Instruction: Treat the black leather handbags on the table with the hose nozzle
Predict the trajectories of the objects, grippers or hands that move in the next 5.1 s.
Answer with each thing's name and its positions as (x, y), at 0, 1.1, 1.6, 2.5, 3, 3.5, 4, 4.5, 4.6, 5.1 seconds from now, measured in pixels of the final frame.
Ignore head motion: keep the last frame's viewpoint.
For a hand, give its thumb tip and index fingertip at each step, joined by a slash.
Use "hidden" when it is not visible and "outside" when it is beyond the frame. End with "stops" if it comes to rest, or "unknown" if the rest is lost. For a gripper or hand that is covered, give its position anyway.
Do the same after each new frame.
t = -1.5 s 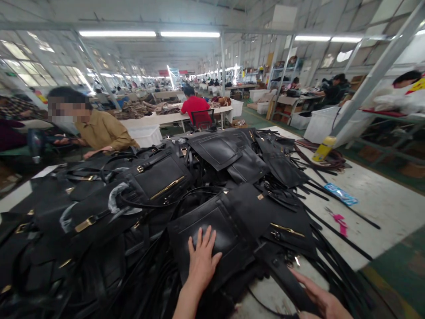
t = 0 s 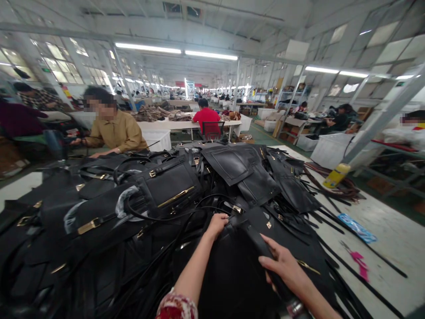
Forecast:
black hose nozzle: (259, 245) (257, 237) (222, 305) (197, 291) (235, 311) outside outside outside outside outside
black leather handbag with gold zipper: (226, 261) (227, 276) (209, 300) (211, 313) outside (213, 310) (210, 309) (214, 304) (212, 300) (211, 292)
left hand: (232, 216)/(232, 220) (224, 227)/(225, 224) (175, 299)/(179, 287) (169, 293)/(173, 292) outside outside outside outside outside (168, 309)/(161, 292)
right hand: (260, 256)/(258, 234) (255, 241)/(255, 223) outside/(218, 283) outside/(199, 275) outside/(232, 295) outside outside outside outside outside/(282, 305)

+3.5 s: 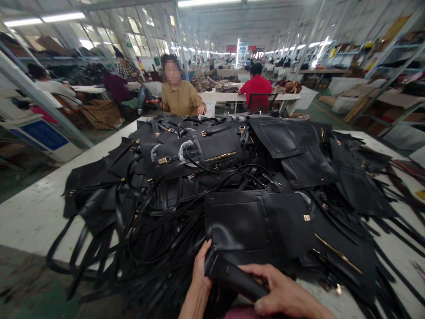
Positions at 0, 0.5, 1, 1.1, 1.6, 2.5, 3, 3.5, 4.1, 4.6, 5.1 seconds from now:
black hose nozzle: (239, 280) (246, 267) (235, 269) (233, 260) (300, 265) (298, 221) hidden hidden (387, 303) (363, 282) (326, 253)
black leather handbag with gold zipper: (242, 230) (242, 227) (241, 225) (238, 224) (230, 222) (230, 216) (241, 207) (190, 136) (193, 130) stops
black leather handbag with gold zipper: (339, 244) (339, 244) (339, 244) (339, 244) (339, 244) (339, 244) (339, 244) (339, 244) (344, 226) (294, 220) (254, 214)
left hand: (214, 241)/(217, 238) (212, 236)/(215, 234) (211, 238)/(213, 235) (210, 236)/(209, 230) (208, 221)/(204, 210) (245, 198)/(245, 186) (243, 176)/(243, 178) (219, 108)/(215, 99) (298, 195)/(290, 203) unknown
right hand: (261, 318)/(234, 272) (272, 302)/(246, 261) (250, 298)/(230, 255) (249, 288)/(233, 247) (318, 299)/(303, 258) (297, 235)/(301, 216) unknown

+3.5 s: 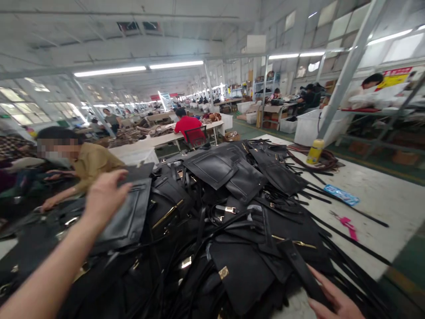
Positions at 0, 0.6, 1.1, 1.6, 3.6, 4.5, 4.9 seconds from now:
black hose nozzle: hidden (340, 281) (320, 276) (287, 272) (264, 248) (188, 258) (204, 260)
black leather handbag with gold zipper: (289, 232) (289, 225) (259, 245) (227, 267) hidden hidden outside
left hand: (132, 188)/(127, 178) (250, 218)/(248, 230) unknown

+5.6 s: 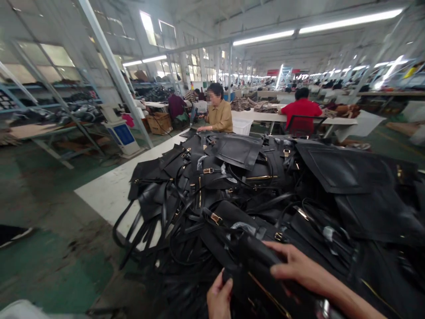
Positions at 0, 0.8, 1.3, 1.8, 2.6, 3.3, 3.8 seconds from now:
black hose nozzle: (264, 255) (278, 289) (286, 295) (287, 289) (288, 272) (306, 263) outside
black leather handbag with gold zipper: (266, 270) (283, 269) (284, 265) (287, 260) (289, 261) (288, 268) (276, 237)
left hand: (233, 280)/(228, 268) (245, 283)/(245, 276) (243, 282)/(243, 282) (247, 271)/(245, 270) (259, 271)/(256, 277) (262, 271)/(258, 270) (254, 225)/(249, 223)
right hand: (274, 269)/(259, 242) outside/(270, 271) outside/(280, 279) outside/(282, 278) (302, 302)/(281, 258) (318, 287)/(302, 252) outside

